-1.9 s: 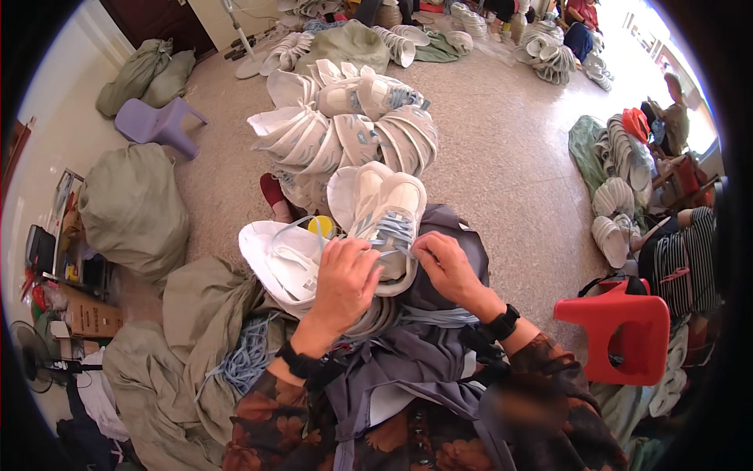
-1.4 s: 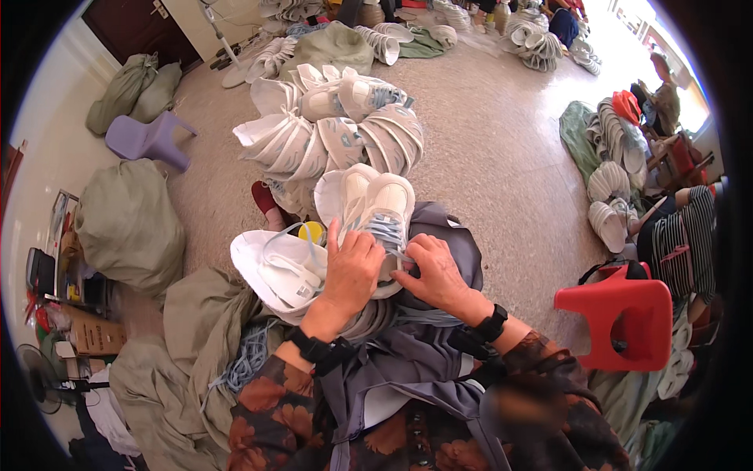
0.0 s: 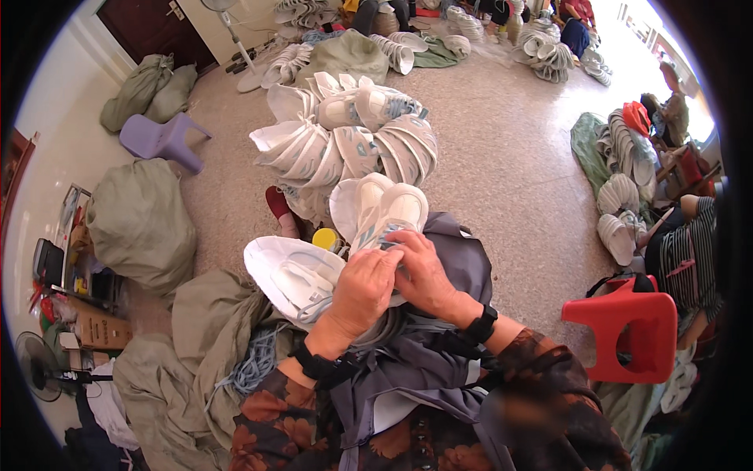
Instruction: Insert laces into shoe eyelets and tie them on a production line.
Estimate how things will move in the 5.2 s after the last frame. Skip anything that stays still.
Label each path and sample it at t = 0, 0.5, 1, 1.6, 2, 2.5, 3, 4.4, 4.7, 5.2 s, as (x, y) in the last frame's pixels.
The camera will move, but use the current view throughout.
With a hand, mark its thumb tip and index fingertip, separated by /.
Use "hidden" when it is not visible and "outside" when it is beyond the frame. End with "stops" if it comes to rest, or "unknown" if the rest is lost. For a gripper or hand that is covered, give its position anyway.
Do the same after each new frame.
light blue shoelace: (389, 238) (404, 241) (408, 243) (407, 243) (404, 243) (399, 238) stops
left hand: (389, 269)/(400, 251) (372, 269)/(381, 260) (349, 242)/(350, 239) (374, 237)/(374, 238) (367, 240)/(368, 238) (375, 247)/(371, 245) (365, 253)/(366, 248) (374, 257)/(370, 236) (377, 258)/(372, 240) (401, 265)/(400, 264)
right hand: (397, 267)/(391, 252) (477, 211)/(463, 215) (490, 231)/(480, 234) (491, 238)/(484, 235) (469, 242)/(462, 242) (405, 263)/(397, 256) (378, 260)/(385, 256) (439, 286)/(445, 287) (429, 321)/(433, 319) (424, 311)/(430, 308)

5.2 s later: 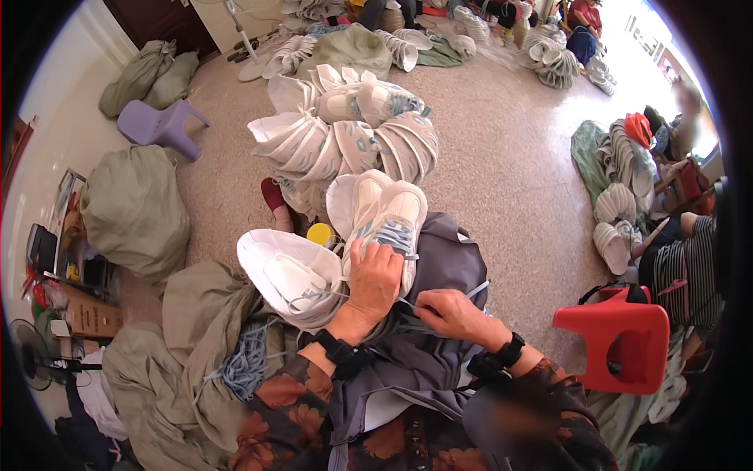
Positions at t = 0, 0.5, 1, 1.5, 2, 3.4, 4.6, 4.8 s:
left hand: (396, 265)/(395, 264) (393, 265)/(399, 259) (335, 249)/(346, 236) (223, 242)/(229, 231) (248, 238)/(248, 239) (368, 254)/(366, 252) (407, 287)/(403, 272) (408, 288)/(404, 273)
right hand: (418, 312)/(424, 310) (425, 302)/(431, 305) (508, 243)/(497, 271) (584, 232)/(576, 242) (522, 248)/(514, 241) (426, 271)/(423, 269) (418, 274)/(420, 271) (419, 275)/(421, 271)

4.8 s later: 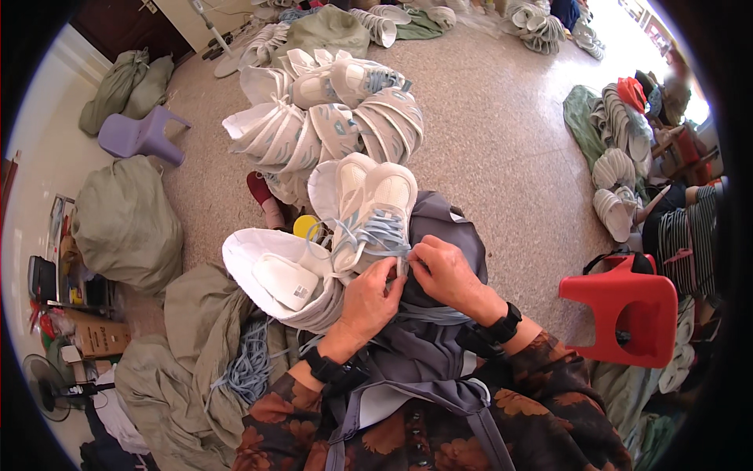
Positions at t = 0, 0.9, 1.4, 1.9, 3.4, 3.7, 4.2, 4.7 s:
left hand: (403, 276)/(398, 261) (405, 276)/(399, 258) (408, 277)/(403, 258) (405, 276)/(401, 256) (397, 268)/(396, 255) (394, 257)/(399, 252) (289, 284)/(297, 286) (345, 285)/(351, 283)
right hand: (414, 261)/(415, 257) (416, 272)/(419, 267) (420, 265)/(421, 262) (415, 257)/(419, 258) (408, 252)/(409, 248) (407, 275)/(411, 254) (403, 269)/(408, 243) (419, 242)/(416, 236)

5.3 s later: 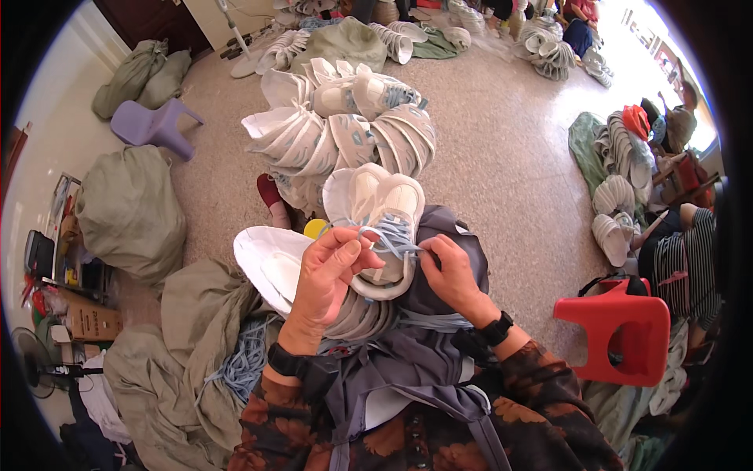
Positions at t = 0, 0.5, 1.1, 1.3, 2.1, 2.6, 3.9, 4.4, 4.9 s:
light blue shoelace: (392, 238) (386, 239) (382, 241) (380, 241) (388, 233) (375, 234) (390, 242) stops
left hand: (352, 243)/(362, 242) (339, 246)/(348, 249) (292, 287)/(300, 291) (243, 298)/(251, 306) (370, 255)/(365, 238) (367, 253)/(362, 249) stops
right hand: (424, 254)/(424, 249) (403, 280)/(421, 278) (399, 275)/(411, 268) (402, 275)/(414, 270) (419, 243)/(416, 236) (389, 275)/(385, 259) (434, 263)/(431, 270) (480, 294)/(484, 299) (417, 284)/(419, 266)

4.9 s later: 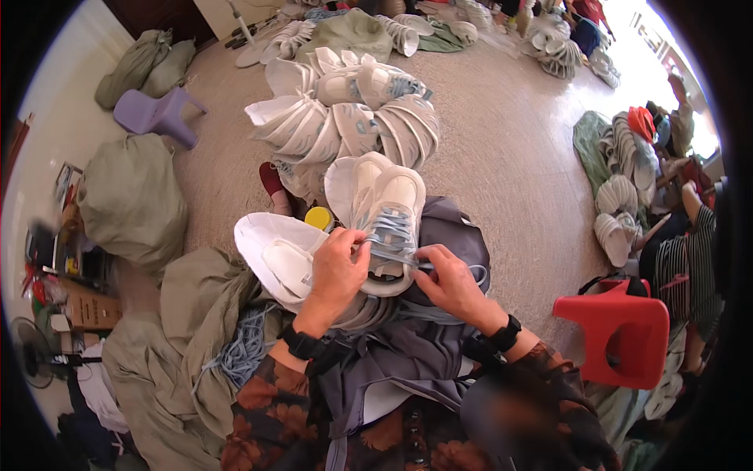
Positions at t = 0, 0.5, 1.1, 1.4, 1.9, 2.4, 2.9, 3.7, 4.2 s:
left hand: (366, 244)/(362, 240) (378, 236)/(376, 239) (371, 239)/(370, 232) (396, 261)/(395, 249) (395, 264)/(395, 254) (378, 239)/(387, 229) (263, 222)/(273, 213) (334, 232)/(339, 228) (326, 241)/(328, 243)
right hand: (417, 274)/(420, 256) (400, 273)/(411, 246) (430, 296)/(438, 295) (414, 315)/(412, 311) (409, 316)/(407, 312) (444, 298)/(440, 297) (501, 266)/(487, 274) (491, 231)/(481, 228) (471, 242)/(461, 244)

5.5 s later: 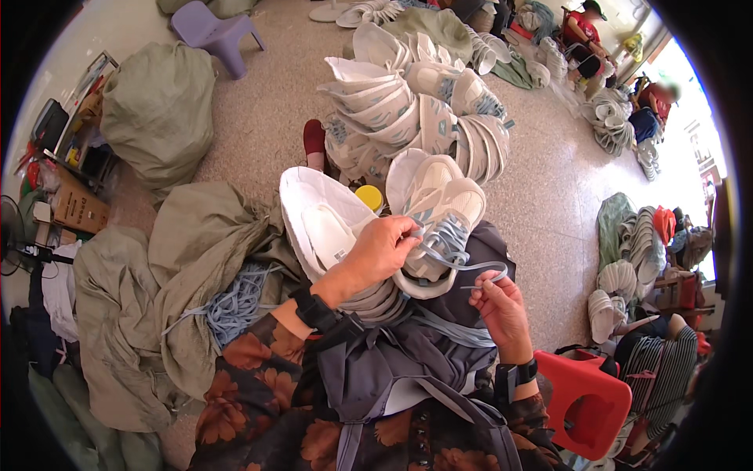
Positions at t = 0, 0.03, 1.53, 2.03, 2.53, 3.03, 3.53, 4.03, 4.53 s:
light blue shoelace: (447, 244) (446, 243) (450, 253) (451, 254) (449, 252) (451, 256) (441, 250) (444, 247) (458, 233)
left hand: (416, 238)/(415, 235) (417, 237)/(415, 234) (410, 282)/(411, 274) (409, 282)/(412, 272) (408, 262)/(407, 256) (368, 260)/(372, 228) (409, 266)/(411, 251) (428, 250)/(422, 244) (452, 215)/(449, 209)
right hand: (492, 279)/(484, 276) (490, 279)/(482, 276) (445, 284)/(441, 273) (444, 297)/(438, 280) (480, 275)/(471, 274) (517, 301)/(519, 289) (437, 245)/(432, 239) (460, 233)/(463, 224) (452, 241)/(451, 239)

